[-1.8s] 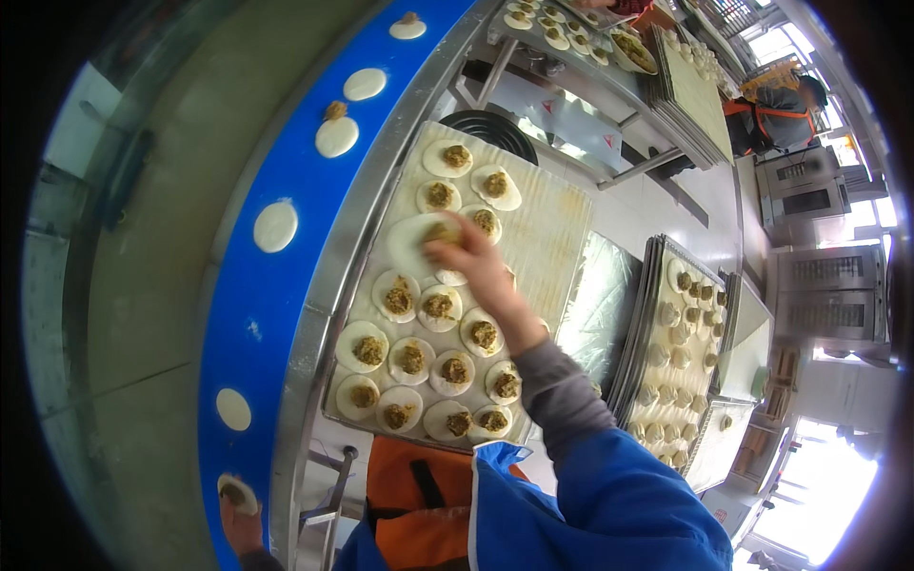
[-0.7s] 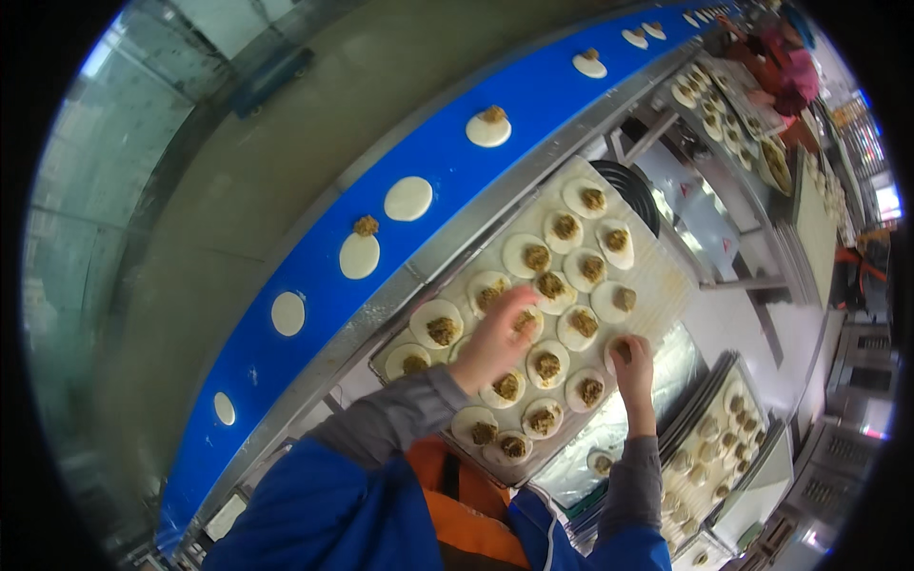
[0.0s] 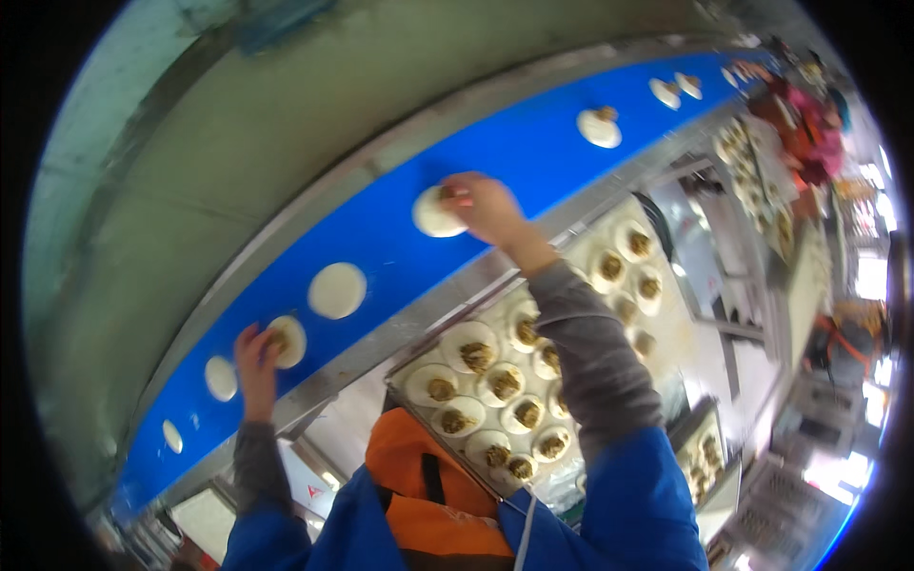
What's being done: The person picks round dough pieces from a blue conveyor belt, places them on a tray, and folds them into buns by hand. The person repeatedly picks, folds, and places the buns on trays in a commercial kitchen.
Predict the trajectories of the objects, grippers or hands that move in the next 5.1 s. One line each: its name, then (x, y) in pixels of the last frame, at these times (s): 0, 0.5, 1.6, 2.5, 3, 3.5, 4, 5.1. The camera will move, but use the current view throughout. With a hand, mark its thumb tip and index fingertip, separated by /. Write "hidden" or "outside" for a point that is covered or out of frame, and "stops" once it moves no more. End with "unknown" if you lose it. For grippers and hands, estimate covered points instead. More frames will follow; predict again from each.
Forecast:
dough round with filling: (621, 308) (621, 308) (621, 308) (621, 308) (621, 308) (621, 308) (621, 308) (622, 335)
dough round with filling: (440, 211) (358, 284) (673, 312) stops
dough round with filling: (284, 341) (227, 383) (612, 379) (683, 340) stops
dough round with filling: (688, 86) (688, 86) (688, 86) (688, 86) (351, 260) (381, 299) (431, 361) (658, 366)
dough round with filling: (665, 93) (665, 93) (665, 93) (665, 93) (306, 325) (236, 370) (255, 415) (566, 433)
left hand: (273, 348)/(265, 331) (222, 384)/(211, 364) (613, 392)/(618, 363) (458, 202)/(448, 164) (274, 322)/(273, 317) (216, 361)/(209, 341) (213, 394)/(222, 376) (528, 411)/(535, 395)
right hand: (446, 212)/(444, 194) (345, 294)/(347, 272) (603, 396)/(619, 362) (614, 274)/(620, 250) (365, 266)/(368, 253) (273, 323)/(270, 308) (411, 389)/(436, 325) (619, 344)/(632, 325)

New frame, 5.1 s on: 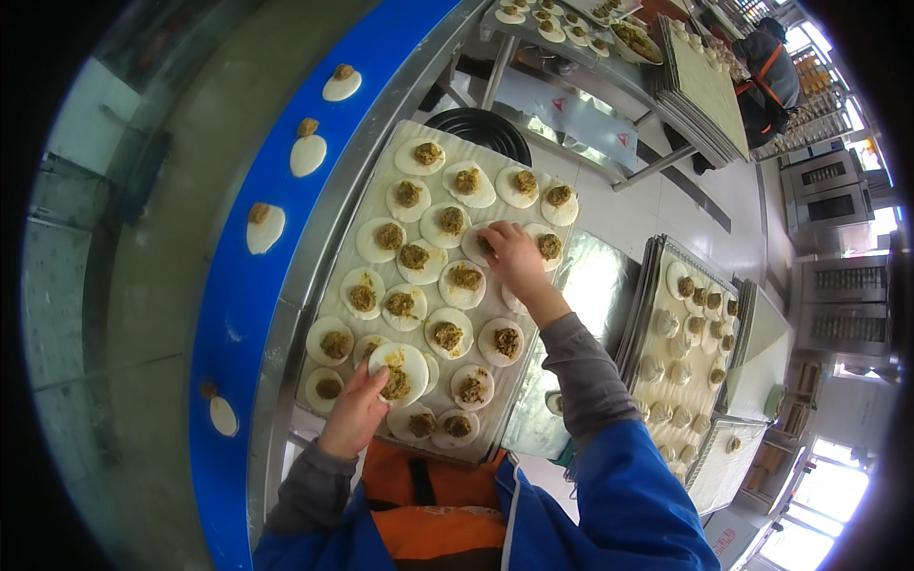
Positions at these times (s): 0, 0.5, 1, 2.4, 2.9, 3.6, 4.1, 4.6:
dough round with filling: (397, 374) (550, 311) (593, 262) (582, 267) stops
dough round with filling: (341, 84) (341, 84) (341, 84) (410, 314) (614, 279) (618, 284) stops
dough round with filling: (307, 154) (307, 154) (307, 154) (212, 460) (553, 337) (568, 309) stops
dough round with filling: hidden hidden hidden hidden (427, 28) (427, 28) (427, 28) (270, 218)
left hand: (383, 370)/(397, 351) (545, 328)/(539, 278) (312, 351)/(304, 332) (207, 468)/(208, 455) (558, 334)/(560, 321) (560, 323)/(560, 291) (310, 181)/(301, 166) (296, 218)/(281, 197)
right hand: (487, 253)/(483, 228) (543, 322)/(540, 303) (600, 251)/(615, 240) (411, 343)/(408, 327) (600, 284)/(613, 288) (601, 307)/(616, 288) (495, 288)/(491, 264) (428, 270)/(416, 258)

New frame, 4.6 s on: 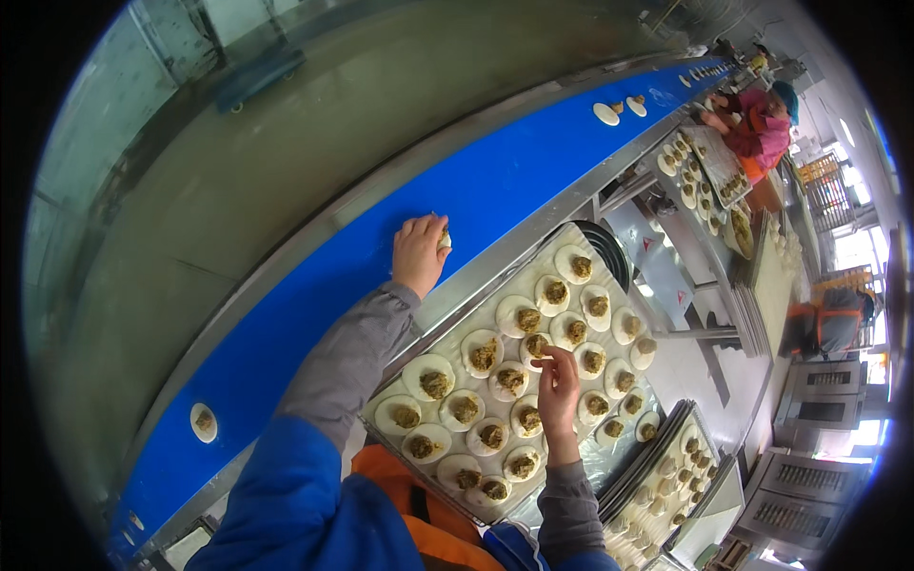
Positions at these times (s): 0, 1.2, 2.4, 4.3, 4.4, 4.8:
dough round with filling: (441, 240) (545, 447) (626, 448) stops
dough round with filling: (637, 106) (637, 106) (637, 106) (589, 455) stops
dough round with filling: (607, 113) (607, 113) (348, 267) (499, 485) (553, 495) (596, 473)
left hand: (445, 247)/(445, 220) (516, 470)/(545, 432) (398, 246)/(401, 233) (458, 482)/(469, 464) (527, 491)/(534, 474) (581, 484)/(586, 466)
right hand: (548, 362)/(545, 349) (517, 451)/(521, 427) (503, 287)/(503, 258) (569, 471)/(584, 457) (562, 491)/(556, 471) (593, 472)/(599, 467)

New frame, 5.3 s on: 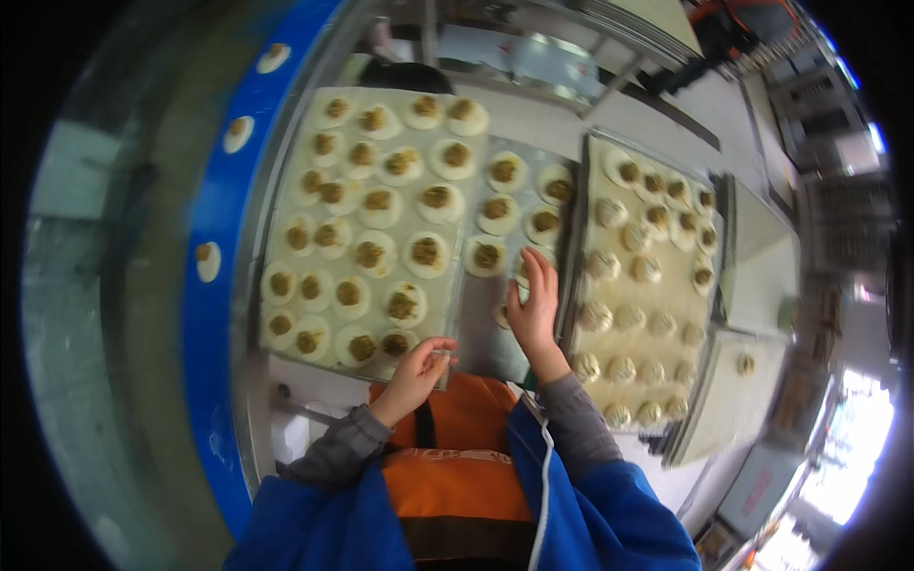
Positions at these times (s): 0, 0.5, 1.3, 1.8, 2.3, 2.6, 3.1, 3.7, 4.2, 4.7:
dough round with filling: (238, 134) (238, 134) (212, 323) (294, 347) (480, 344) (478, 351) stops
dough round with filling: (207, 261) (189, 334) (223, 431) (220, 444) (409, 350) (470, 312) (483, 298) (476, 301) stops
partly folded dough with filling: (504, 314) (504, 314) (504, 314) (504, 314) (504, 314) (504, 314) (507, 310) (682, 254) hidden hidden
dough round with filling: hidden hidden hidden hidden (250, 142) (250, 142) (250, 142) (250, 142) (171, 377) (164, 444)
left hand: (445, 356)/(453, 343) (211, 336)/(197, 331) (224, 439)/(218, 433) (220, 450)/(220, 443) (406, 363)/(412, 339) (476, 319)/(471, 299) (478, 314)/(483, 283) (395, 358)/(393, 333) (214, 364)/(200, 357) (231, 431)/(224, 429)
right hand: (517, 283)/(527, 253) (321, 218)/(302, 204) (213, 315)/(215, 303) (327, 368)/(324, 340) (478, 350)/(488, 342) (491, 356)/(504, 342) (509, 326)/(510, 306) (678, 270)/(686, 261) (388, 244)/(365, 224) (217, 338)/(199, 333)

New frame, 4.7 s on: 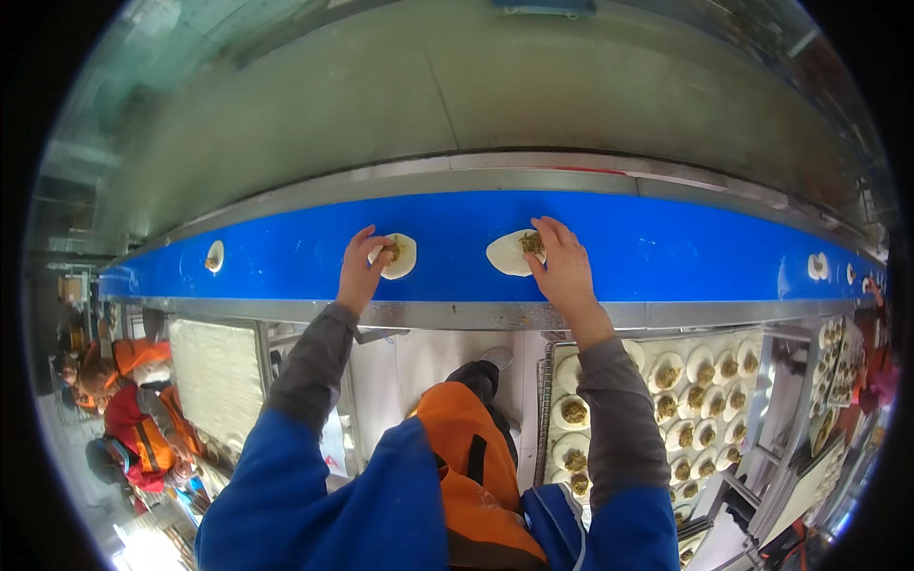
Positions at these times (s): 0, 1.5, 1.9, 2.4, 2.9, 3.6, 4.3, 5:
dough round with filling: (396, 256) (564, 373) (538, 368) (506, 351) (476, 348) (584, 432) (562, 544) (577, 536)
dough round with filling: hidden (871, 296) (871, 296) (871, 296) (777, 249) (655, 512) (605, 534) (605, 534)
left hand: (383, 254)/(381, 241) (492, 373)/(494, 361) (482, 353)/(487, 352) (465, 348)/(473, 340) (454, 349)/(444, 328) (556, 407)/(571, 394) (552, 542)/(568, 534) (516, 534)/(528, 529)
right hand: (535, 255)/(536, 223) (744, 320)/(751, 309) (753, 312)/(758, 302) (765, 284)/(770, 280) (736, 245)/(739, 261) (624, 501)/(635, 497) (585, 565)/(605, 562) outside

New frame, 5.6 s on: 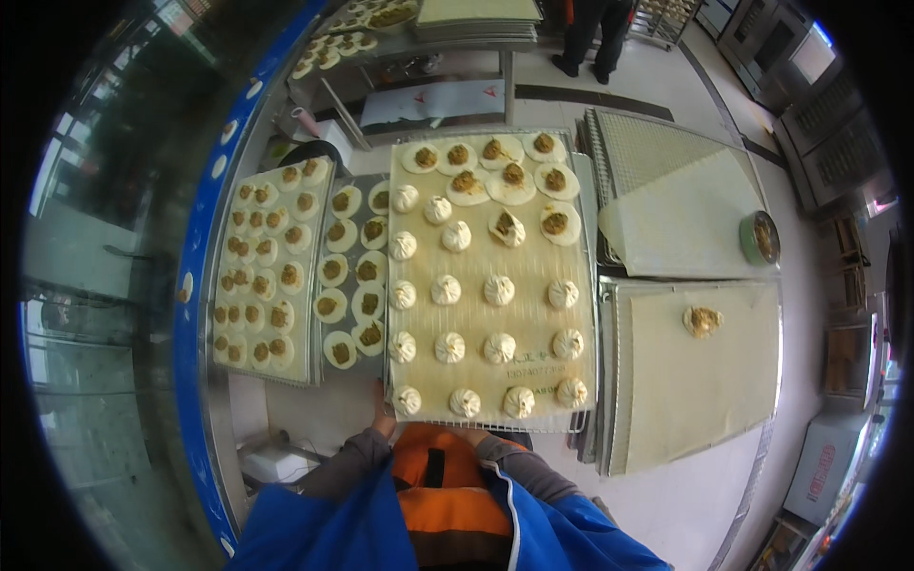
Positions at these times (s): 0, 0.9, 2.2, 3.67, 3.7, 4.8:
partly folded dough with filling: (506, 227) (506, 227) (463, 398) (453, 410) (454, 410) (439, 400)
left hand: (411, 403)/(408, 393) (355, 399)/(355, 381) (464, 394)/(476, 379) (454, 406)/(471, 388) (454, 404)/(471, 385) (421, 370)/(455, 382)
right hand: (454, 441)/(453, 435) (549, 338)/(553, 319) (478, 404)/(469, 384) (454, 411)/(446, 400) (453, 409)/(445, 399) (444, 403)/(435, 393)

